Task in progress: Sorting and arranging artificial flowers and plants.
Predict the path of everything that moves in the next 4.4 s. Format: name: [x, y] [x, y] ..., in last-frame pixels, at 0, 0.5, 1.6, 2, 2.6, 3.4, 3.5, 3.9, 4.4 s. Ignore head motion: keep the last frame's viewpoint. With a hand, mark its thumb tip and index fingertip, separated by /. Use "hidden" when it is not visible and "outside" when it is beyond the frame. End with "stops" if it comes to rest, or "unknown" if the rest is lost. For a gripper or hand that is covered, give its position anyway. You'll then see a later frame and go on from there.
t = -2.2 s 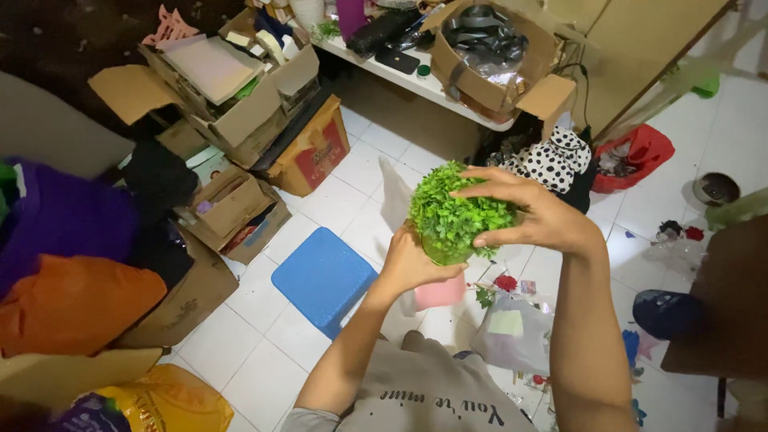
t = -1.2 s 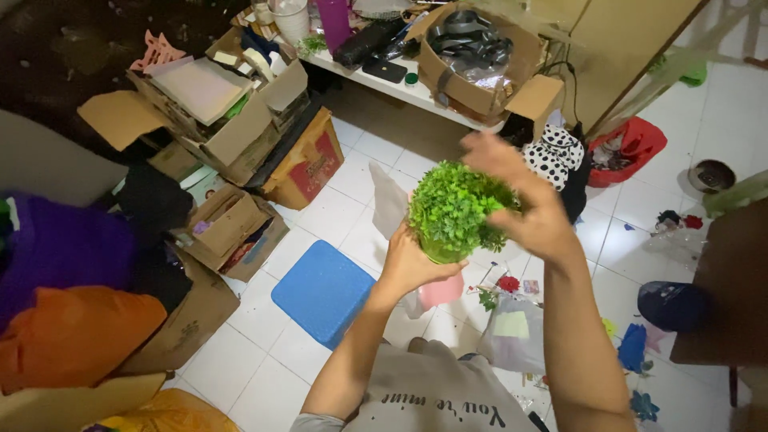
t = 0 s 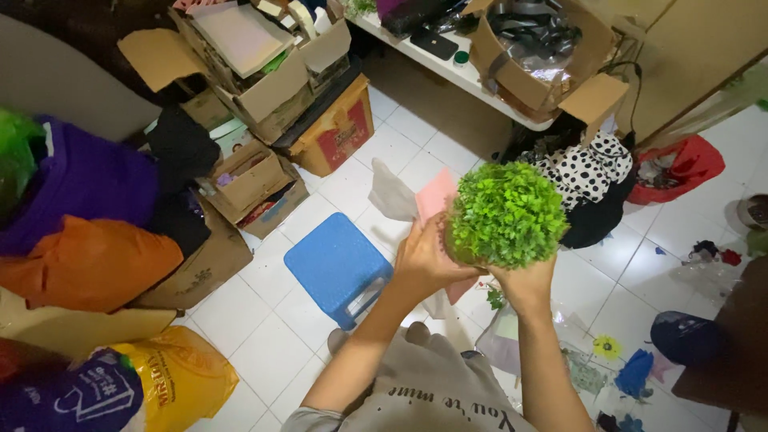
green artificial topiary plant in green pot: [505, 217] [554, 203] [548, 200] [547, 207] [503, 162] [438, 16] [442, 9] outside outside
pink paper sheet: [444, 228] [403, 243] [403, 242] [403, 242] [373, 210] [295, 139] [285, 139] [260, 121] [247, 96]
translucent plastic bag with red logo: [394, 194] [348, 218] [348, 213] [351, 215] [316, 200] [239, 147] [233, 149] [213, 135] [200, 113]
left hand: [480, 274]/[446, 209] [431, 259]/[396, 219] [429, 252]/[395, 215] [422, 239]/[396, 214] [380, 201]/[365, 185] [298, 127]/[281, 116] [288, 127]/[273, 120] [264, 109]/[246, 106] [252, 89]/[233, 81]
right hand: [475, 256]/[508, 220] [513, 227]/[550, 210] [507, 227]/[600, 200] [507, 233]/[594, 217] [472, 192]/[546, 168] [409, 46]/[472, 14] [415, 34]/[477, 6] [408, 2]/outside [363, 10]/outside

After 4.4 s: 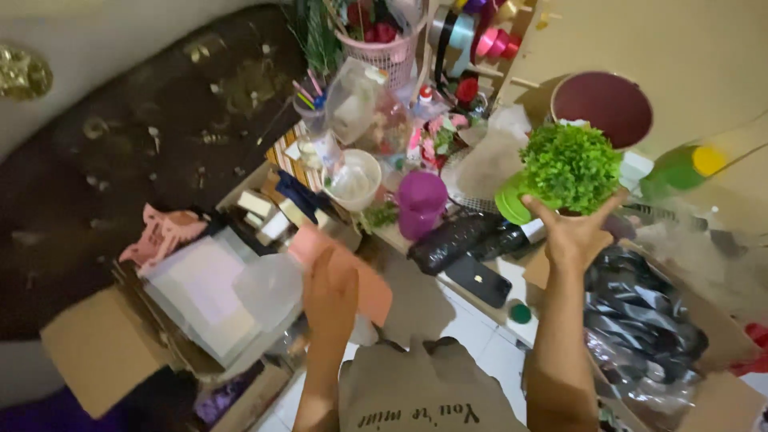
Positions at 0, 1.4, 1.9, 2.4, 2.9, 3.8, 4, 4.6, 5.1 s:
green artificial topiary plant in green pot: [566, 169] [426, 112] [460, 95] [463, 89] [460, 93] [482, 86] [478, 88] [457, 74] [437, 78]
pink paper sheet: [341, 274] [308, 253] [294, 278] [299, 280] [300, 278] [300, 272] [304, 271] [296, 269] [289, 282]
translucent plastic bag with red logo: [271, 288] [228, 263] [221, 304] [227, 307] [235, 310] [239, 299] [240, 299] [229, 299] [334, 331]
left hand: [350, 267]/[329, 247] [320, 261]/[298, 239] [307, 280]/[279, 264] [312, 284]/[284, 270] [314, 285]/[286, 271] [313, 279]/[286, 267] [317, 278]/[290, 264] [311, 276]/[281, 262] [302, 285]/[274, 275]
right hand: [528, 199]/[623, 183] [475, 149]/[536, 125] [477, 128]/[537, 115] [476, 122]/[529, 111] [473, 130]/[519, 117] [486, 121]/[509, 115] [482, 123]/[512, 121] [462, 130]/[482, 103] [463, 134]/[471, 100]

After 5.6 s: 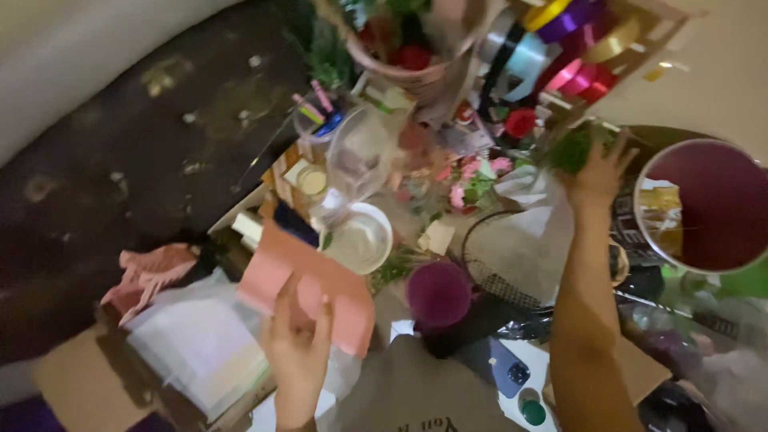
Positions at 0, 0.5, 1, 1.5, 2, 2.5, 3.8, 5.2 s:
pink paper sheet: [306, 286] [300, 269] [288, 252] [297, 247] [311, 235] [312, 233] [379, 227] [262, 219]
translucent plastic bag with red logo: [336, 366] [324, 364] [237, 245] [230, 258] [256, 223] [257, 226] [321, 243] [232, 273]
thin artificial flower stem: [264, 151] [344, 141] [383, 136] [406, 133] [511, 43] [540, 84] hidden hidden
left hand: [327, 296]/[299, 271] [331, 283]/[318, 256] [319, 277]/[309, 250] [316, 281]/[300, 259] [330, 268]/[318, 243] [332, 264]/[321, 238] [347, 244]/[309, 190] [138, 266]/[154, 250]
right hand: [554, 174]/[595, 124] [498, 182]/[524, 147] [437, 143]/[437, 137] [434, 127]/[426, 127] [492, 78]/[493, 83] [494, 97]/[496, 101] [442, 252]/[440, 249] [292, 241]/[298, 206]

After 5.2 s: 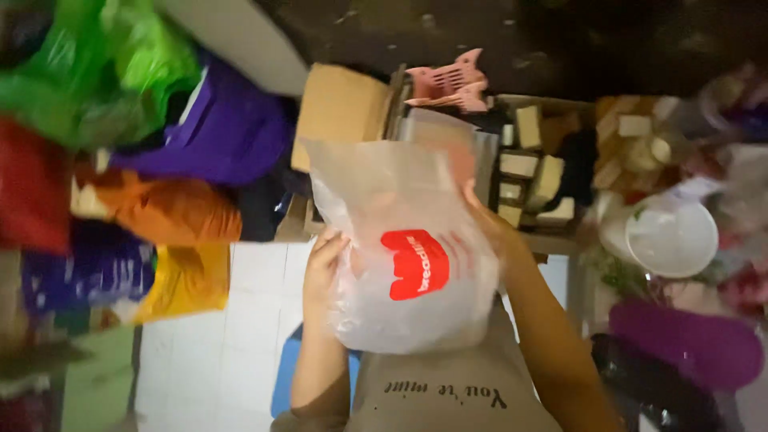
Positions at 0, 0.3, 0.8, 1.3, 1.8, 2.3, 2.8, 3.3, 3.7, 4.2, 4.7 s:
translucent plastic bag with red logo: [406, 246] [443, 242] [561, 257] [733, 351] outside outside outside outside outside outside outside
left hand: [345, 241]/[353, 225] [375, 215]/[381, 221] [487, 261]/[489, 259] [670, 323]/[660, 321] outside outside outside outside outside/[757, 383] outside outside
right hand: [445, 212]/[452, 175] [525, 260]/[554, 183] [642, 313]/[689, 265] outside outside outside outside outside outside outside outside

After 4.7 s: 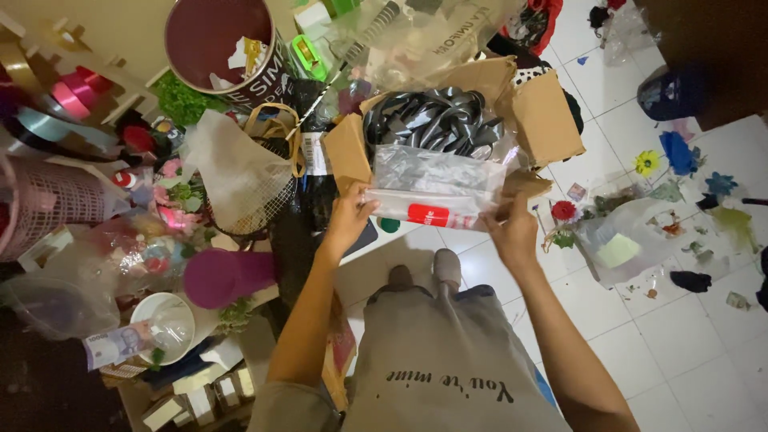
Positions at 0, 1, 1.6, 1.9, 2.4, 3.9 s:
translucent plastic bag with red logo: [434, 192] [410, 211] [429, 209] [458, 214] [494, 223] [742, 366]
left hand: [377, 201]/[370, 190] [428, 233]/[409, 207] [426, 209]/[425, 196] [417, 193]/[410, 180] [456, 205]/[453, 187] [719, 389]/[729, 406]
right hand: [480, 214]/[497, 198] [443, 237]/[439, 228] [472, 238]/[467, 233] [526, 243]/[525, 245] [579, 248]/[554, 248] outside/[732, 423]

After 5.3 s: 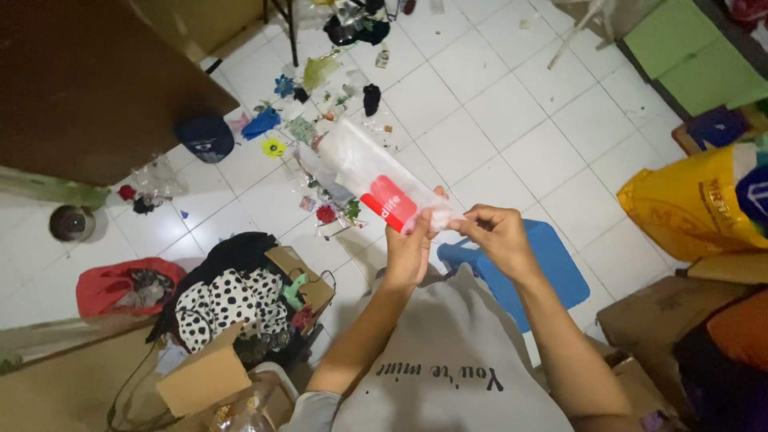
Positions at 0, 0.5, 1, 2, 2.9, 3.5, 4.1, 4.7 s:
translucent plastic bag with red logo: [384, 182] [431, 184] [477, 185] [477, 221] [443, 221] [433, 226] [384, 222] [393, 223]
left hand: [428, 212]/[426, 192] [449, 216]/[450, 196] [477, 230]/[486, 218] [467, 226]/[475, 200] [441, 226]/[429, 200] [431, 231]/[419, 206] [401, 228]/[365, 219] [405, 230]/[378, 206]
right hand: [456, 222]/[457, 228] [497, 241]/[504, 216] [509, 227]/[508, 220] [500, 243]/[488, 235] [466, 272]/[444, 258] [448, 284]/[427, 280] [436, 258]/[432, 244] [449, 259]/[424, 237]

